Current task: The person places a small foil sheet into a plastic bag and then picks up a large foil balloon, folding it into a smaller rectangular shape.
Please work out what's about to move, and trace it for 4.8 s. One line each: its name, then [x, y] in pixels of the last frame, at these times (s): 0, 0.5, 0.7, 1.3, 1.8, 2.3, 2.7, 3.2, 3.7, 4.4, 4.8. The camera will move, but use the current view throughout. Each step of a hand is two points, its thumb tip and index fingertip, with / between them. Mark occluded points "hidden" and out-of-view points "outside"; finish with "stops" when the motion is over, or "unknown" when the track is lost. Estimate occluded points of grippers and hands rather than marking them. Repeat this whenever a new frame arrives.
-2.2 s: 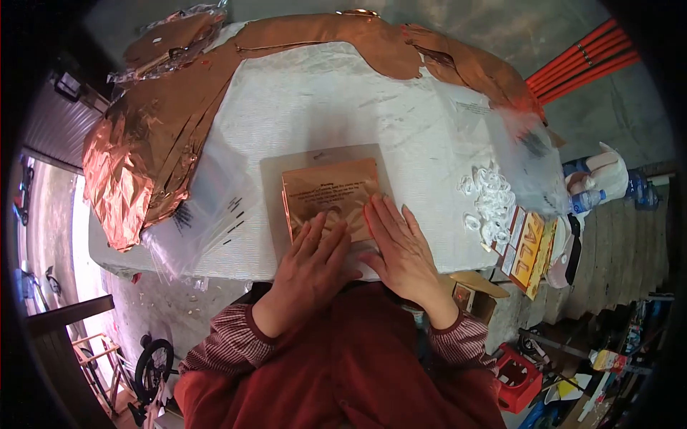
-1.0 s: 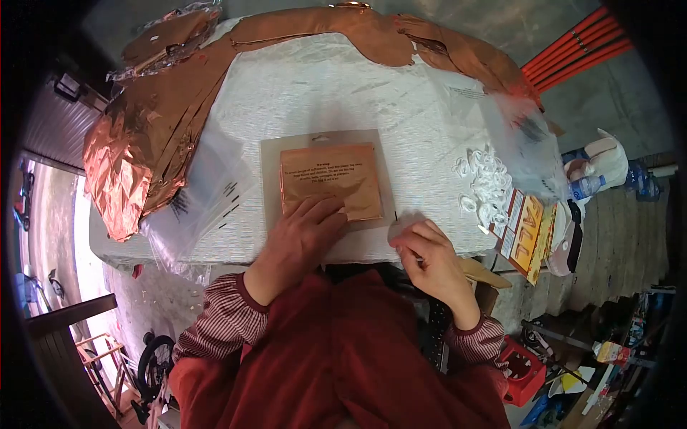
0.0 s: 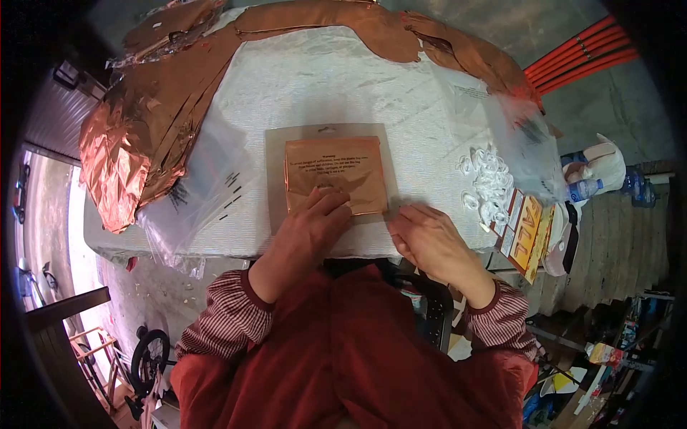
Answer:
clear plastic bag with folded copper foil: [334, 177] [334, 173] [336, 175] [336, 194] [329, 186] [328, 185] [340, 226] [366, 196] [355, 202] [538, 324] hidden
left hand: [343, 227]/[348, 214] [344, 226]/[348, 210] [327, 259]/[337, 222] [285, 261]/[294, 249] [284, 237]/[286, 224] [294, 257]/[300, 221] [288, 278]/[300, 257] [288, 243]/[241, 180] [297, 217]/[295, 216] [337, 261]/[350, 248] [255, 246]/[261, 236]
right hand: [401, 236]/[394, 223] [430, 286]/[428, 284] [418, 298]/[424, 287] [402, 245]/[404, 237] [414, 229]/[419, 237] [376, 260]/[379, 215] [410, 233]/[411, 205] [406, 231]/[405, 224] [428, 224]/[434, 195] [535, 323]/[534, 318] [473, 326]/[474, 326]

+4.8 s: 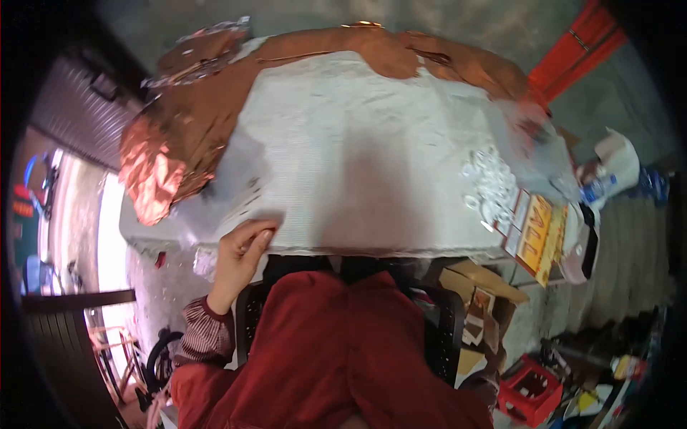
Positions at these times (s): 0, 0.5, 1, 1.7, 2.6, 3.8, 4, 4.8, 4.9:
copper foil letter A balloon: [185, 129] [185, 129] [179, 140] [301, 183] [343, 147] [328, 145] [319, 138] [312, 144] [314, 141]
copper foil letter L balloon: [356, 41] [356, 41] [356, 41] [356, 41] [356, 41] [356, 41] [334, 45] [300, 42] [295, 45]
left hand: [267, 233]/[273, 227] [199, 180]/[181, 159] [164, 183]/[165, 179] [319, 257]/[323, 231] [299, 182]/[286, 146] [297, 140]/[285, 117] [297, 140]/[285, 113] stops
right hand: [492, 341]/[493, 341] [598, 284]/[605, 277] [381, 128]/[376, 118] [390, 176]/[388, 151] [411, 149]/[413, 124] [345, 55]/[345, 51] [300, 54]/[299, 51] [295, 28]/[302, 26] [290, 36]/[290, 29]

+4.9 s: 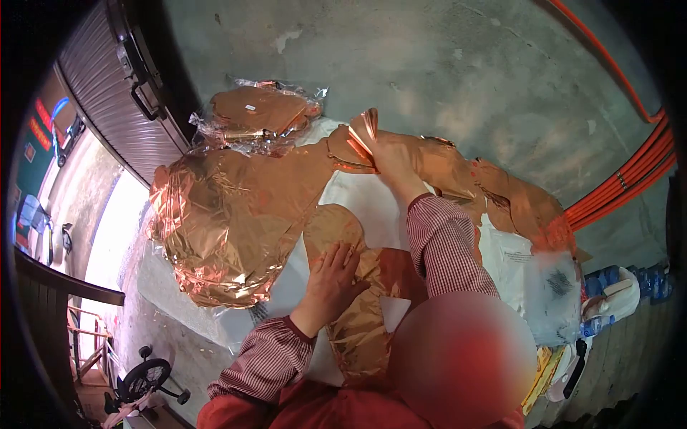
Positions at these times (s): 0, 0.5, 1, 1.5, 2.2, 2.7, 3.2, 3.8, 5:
copper foil letter A balloon: [376, 284] [378, 285] [379, 283] [380, 281] [395, 286] [341, 234] [337, 236] stops
copper foil letter L balloon: [367, 142] [393, 147] [401, 150] [370, 142] [494, 84] [415, 293] [409, 300] stops
left hand: [365, 284]/[358, 250] [366, 284]/[357, 252] [366, 284]/[358, 251] [365, 284]/[357, 250] [365, 281]/[360, 250] [357, 276]/[357, 257] [367, 289]/[358, 262] [370, 298]/[361, 262] [368, 309]/[365, 263]
right hand: [374, 147]/[376, 137] [369, 161]/[370, 162] [370, 149]/[376, 149] [387, 140]/[386, 136] [533, 76]/[523, 69] [421, 340]/[403, 337] [423, 352]/[407, 341] [424, 353]/[415, 342] [424, 359]/[419, 349]

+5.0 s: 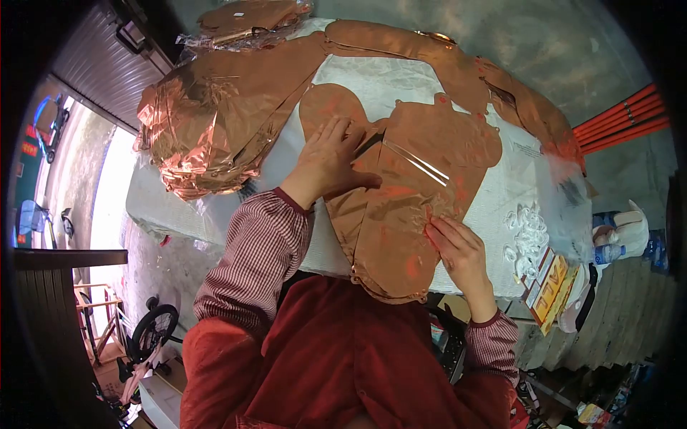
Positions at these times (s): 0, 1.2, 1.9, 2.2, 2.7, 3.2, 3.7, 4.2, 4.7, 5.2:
left hand: [371, 182]/[364, 130] [379, 185]/[376, 137] [381, 187]/[378, 139] [381, 187]/[380, 138] [380, 188]/[380, 141] [380, 189]/[380, 141] [380, 189]/[379, 140] stops
right hand: [438, 245]/[432, 229] [435, 241]/[425, 221] [440, 246]/[430, 229] [440, 242]/[433, 225] [415, 266]/[426, 227] [387, 307]/[394, 251] [404, 295]/[393, 253] [439, 186]/[449, 167] [440, 184]/[450, 165] [515, 107]/[517, 104]

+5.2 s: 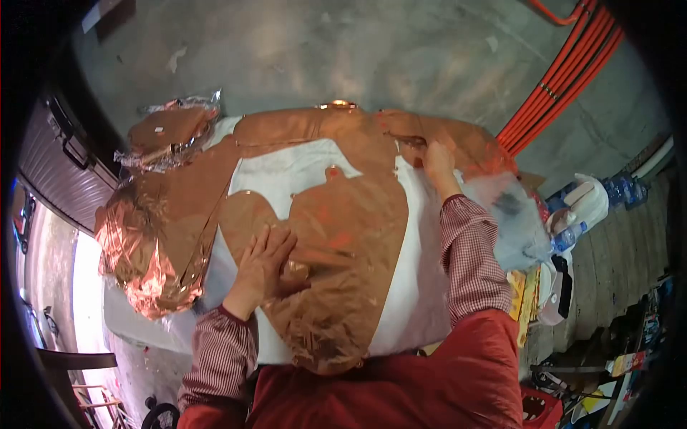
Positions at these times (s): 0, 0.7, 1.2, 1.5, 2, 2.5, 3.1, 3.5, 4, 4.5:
copper foil letter L balloon: [338, 263] [341, 255] [344, 249] [339, 251] hidden hidden hidden hidden hidden hidden
copper foil letter F balloon: [456, 142] [432, 128] [437, 122] [492, 80] [334, 261] [330, 284] [323, 285] stops
right hand: [423, 150]/[426, 145] [440, 126]/[441, 128] [442, 115]/[444, 117] [464, 98]/[467, 100] [385, 229]/[371, 212] [365, 323]/[348, 313] [369, 320]/[351, 310] [365, 328]/[347, 317] [362, 305]/[361, 282] [356, 304]/[358, 275]

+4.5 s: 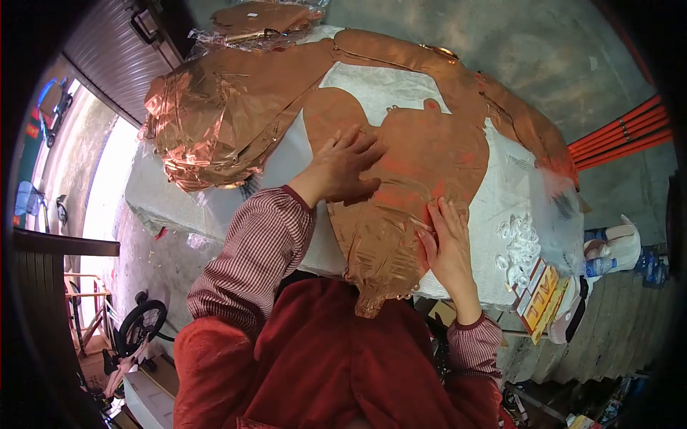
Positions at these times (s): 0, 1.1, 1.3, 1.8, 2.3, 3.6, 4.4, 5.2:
copper foil letter A balloon: [333, 112] [337, 110] [341, 110] [350, 109] [341, 110] [339, 111] stops
right hand: [423, 232]/[434, 204] [424, 232]/[430, 205] [424, 232]/[430, 204] [423, 231]/[431, 204] [423, 232]/[430, 205] [468, 233]/[458, 222] [470, 201]/[464, 201] [475, 141]/[458, 130]

